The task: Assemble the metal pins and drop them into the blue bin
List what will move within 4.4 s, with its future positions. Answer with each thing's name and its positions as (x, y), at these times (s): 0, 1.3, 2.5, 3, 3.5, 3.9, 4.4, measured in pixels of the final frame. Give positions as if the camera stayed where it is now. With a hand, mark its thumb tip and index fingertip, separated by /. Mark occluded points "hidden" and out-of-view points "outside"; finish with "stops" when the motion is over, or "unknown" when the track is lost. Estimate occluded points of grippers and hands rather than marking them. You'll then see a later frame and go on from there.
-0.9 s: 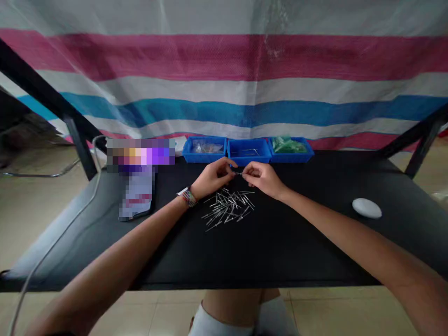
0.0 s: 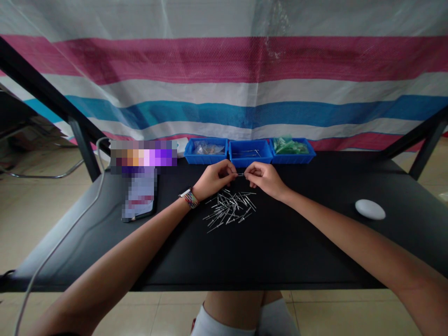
thin metal pin: (242, 175) (246, 167) (253, 163) (246, 173) (243, 175) (242, 171) (241, 170)
right hand: (243, 175)/(246, 176) (250, 162)/(253, 167) (253, 164)/(250, 165) (247, 176)/(243, 176) (245, 177)/(246, 176) (246, 173)/(249, 170) (246, 171)/(249, 171)

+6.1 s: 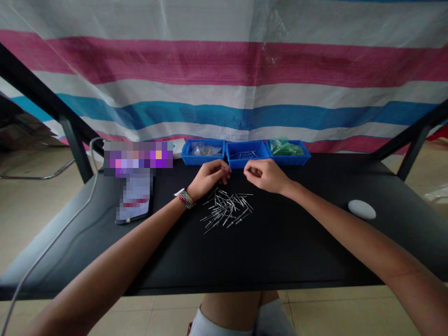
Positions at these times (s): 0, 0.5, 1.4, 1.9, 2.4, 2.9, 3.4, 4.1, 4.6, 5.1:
thin metal pin: (246, 194) (246, 191) (239, 171) (238, 172) (238, 172) (239, 171) (240, 171) (246, 162) hidden hidden
right hand: (246, 173)/(248, 178) (254, 192)/(254, 192) (239, 175)/(244, 173) (239, 175)/(244, 174) (240, 174)/(244, 172) (242, 172)/(245, 171) (243, 172)/(246, 171) (250, 164)/(252, 166) (255, 166)/(251, 169) (245, 200)/(245, 198)

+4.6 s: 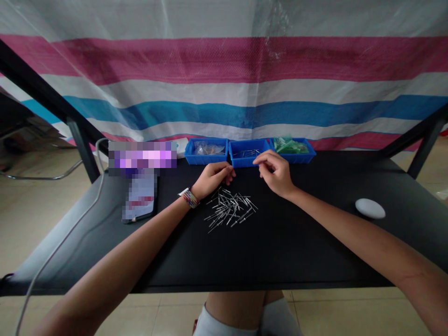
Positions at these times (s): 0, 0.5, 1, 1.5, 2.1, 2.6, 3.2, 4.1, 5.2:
thin metal pin: hidden (246, 196) (249, 171) (243, 170) (242, 172) (242, 172) (242, 171) (242, 172) hidden
right hand: (259, 165)/(254, 168) (249, 199)/(249, 197) (246, 175)/(249, 175) (249, 168)/(251, 168) (246, 172)/(249, 171) (245, 174)/(249, 172) (246, 171)/(249, 172) (244, 174)/(249, 172) (248, 196)/(244, 197)

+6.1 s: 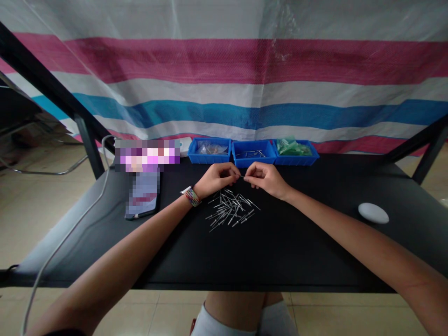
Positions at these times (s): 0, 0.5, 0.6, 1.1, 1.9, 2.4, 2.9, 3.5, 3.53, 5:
left hand: (238, 179)/(239, 179) (242, 174)/(241, 179) (242, 173)/(240, 179) (242, 172)/(239, 175) (241, 172)/(238, 176) (241, 171)/(237, 177) (242, 175)/(238, 176) (240, 172)/(238, 174) (239, 170)/(237, 174) (229, 158)/(232, 168)
right hand: (241, 181)/(248, 178) (247, 174)/(251, 173) (248, 174)/(252, 172) (249, 172)/(253, 171) (249, 173)/(253, 171) (249, 173)/(252, 172) (250, 169)/(252, 171) (250, 169)/(251, 170) (251, 167)/(252, 168) (236, 196)/(228, 195)

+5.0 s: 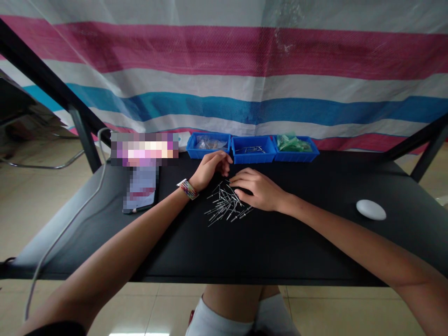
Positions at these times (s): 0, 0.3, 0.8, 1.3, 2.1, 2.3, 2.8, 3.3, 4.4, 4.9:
thin metal pin: (232, 185) (237, 182) (239, 176) (243, 170) (242, 167) (243, 166) (243, 166) (244, 166) hidden hidden
left hand: (228, 153)/(231, 163) (229, 154)/(231, 164) (235, 164)/(234, 168) (239, 171)/(238, 170) (239, 164)/(235, 172) (239, 165)/(235, 170) (238, 169)/(235, 169) (238, 166)/(235, 170) (236, 165)/(235, 174) (237, 165)/(236, 174)
right hand: (235, 191)/(226, 190) (246, 182)/(235, 186) (244, 178)/(239, 173) (245, 171)/(247, 166) (246, 169)/(251, 168) (246, 168)/(251, 168) (247, 167)/(252, 168) (248, 168)/(253, 167) (262, 157)/(257, 158) (247, 195)/(247, 192)

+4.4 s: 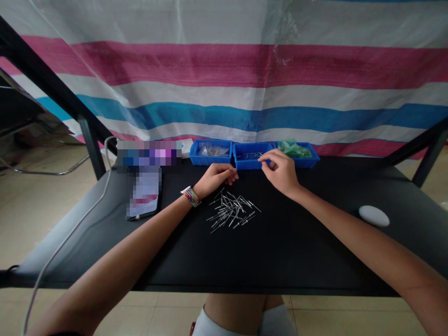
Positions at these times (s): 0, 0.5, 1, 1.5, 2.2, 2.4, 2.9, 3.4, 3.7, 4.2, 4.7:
thin metal pin: (255, 207) (255, 207) (253, 204) (254, 199) (244, 174) (244, 175) (244, 174) (244, 173) (244, 173) (244, 174) (257, 153)
right hand: (264, 163)/(259, 164) (250, 201)/(249, 198) (256, 203)/(252, 202) (260, 202)/(254, 201) (247, 174)/(249, 173) (246, 175)/(250, 175) (246, 176)/(251, 174) (248, 174)/(253, 174) (248, 174)/(252, 175) (247, 175)/(252, 174) (263, 158)/(262, 158)

